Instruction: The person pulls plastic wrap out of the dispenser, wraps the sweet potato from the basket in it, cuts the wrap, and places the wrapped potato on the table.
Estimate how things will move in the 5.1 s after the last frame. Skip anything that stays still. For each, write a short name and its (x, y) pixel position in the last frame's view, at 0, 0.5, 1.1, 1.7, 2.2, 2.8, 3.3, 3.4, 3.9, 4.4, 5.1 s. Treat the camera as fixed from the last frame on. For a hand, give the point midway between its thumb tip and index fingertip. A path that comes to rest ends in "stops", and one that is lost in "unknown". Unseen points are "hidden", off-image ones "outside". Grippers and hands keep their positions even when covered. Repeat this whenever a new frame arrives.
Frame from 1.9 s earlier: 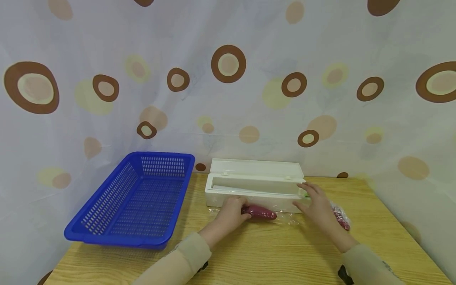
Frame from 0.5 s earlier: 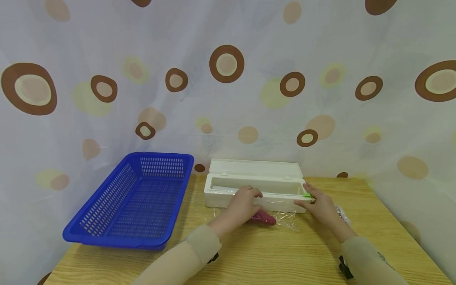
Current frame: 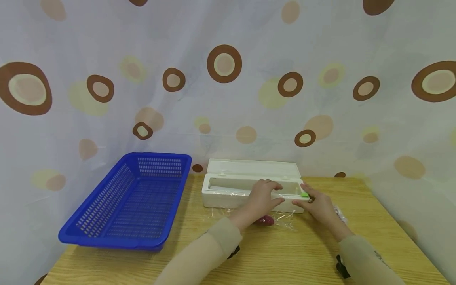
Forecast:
green slide cutter: (304, 195) (304, 195) (304, 195) (306, 195) (305, 195) (303, 195) (302, 195) (302, 195) (301, 195) (289, 194) (282, 194)
left hand: (286, 192) (293, 188) (299, 187) (307, 191) (305, 193) (304, 194) (304, 195) (303, 195) (301, 194) (291, 193) (284, 192)

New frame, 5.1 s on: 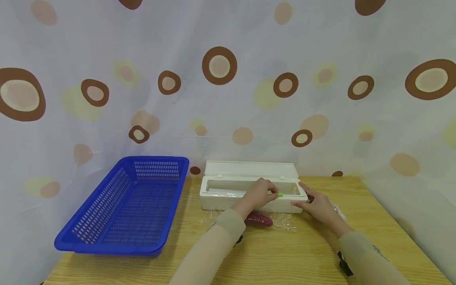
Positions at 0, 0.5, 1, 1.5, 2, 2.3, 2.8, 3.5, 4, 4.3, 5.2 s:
green slide cutter: (280, 194) (261, 194) (257, 193) (253, 193) (241, 192) (239, 192) (238, 192) (231, 192) (226, 192) (225, 192) (213, 192)
left hand: (282, 192) (264, 192) (260, 192) (255, 192) (244, 190) (242, 189) (248, 190) (242, 190) (237, 190) (236, 190) (222, 189)

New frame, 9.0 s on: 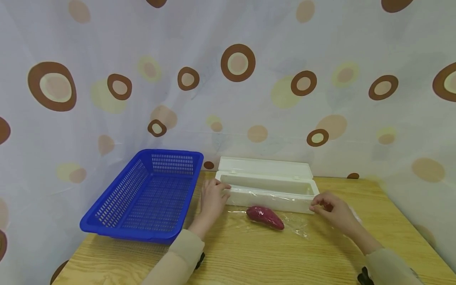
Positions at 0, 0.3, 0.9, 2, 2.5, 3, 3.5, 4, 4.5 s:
purple sweet potato: (265, 217) (265, 217) (265, 217) (265, 217) (264, 219) (261, 218) (260, 219) (260, 222) (260, 227)
sheet of clear plastic wrap: (267, 211) (268, 213) (268, 220) (261, 220) (258, 218) (258, 219) (260, 220) (259, 222) (259, 227)
left hand: (236, 189) (234, 191) (231, 204) (228, 211) (229, 209) (251, 207) (259, 214) (258, 218) (255, 225)
right hand: (314, 204) (314, 207) (317, 217) (278, 209) (271, 211) (268, 215) (267, 217) (267, 219) (267, 224)

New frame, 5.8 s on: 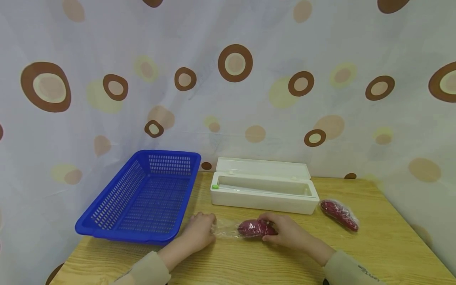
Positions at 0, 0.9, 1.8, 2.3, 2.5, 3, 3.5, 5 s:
left hand: (220, 228) (238, 219) (254, 221) (255, 220) (254, 220) (247, 221) (244, 225) (247, 227)
right hand: (263, 225) (262, 225) (258, 224) (256, 221) stops

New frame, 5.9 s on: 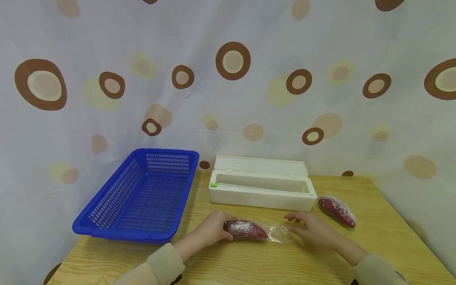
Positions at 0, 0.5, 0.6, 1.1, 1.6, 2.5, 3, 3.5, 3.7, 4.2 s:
right hand: (288, 219) (289, 225) (290, 225) (291, 216) (275, 210) (252, 219) (262, 203) (266, 222) (264, 223) (261, 226)

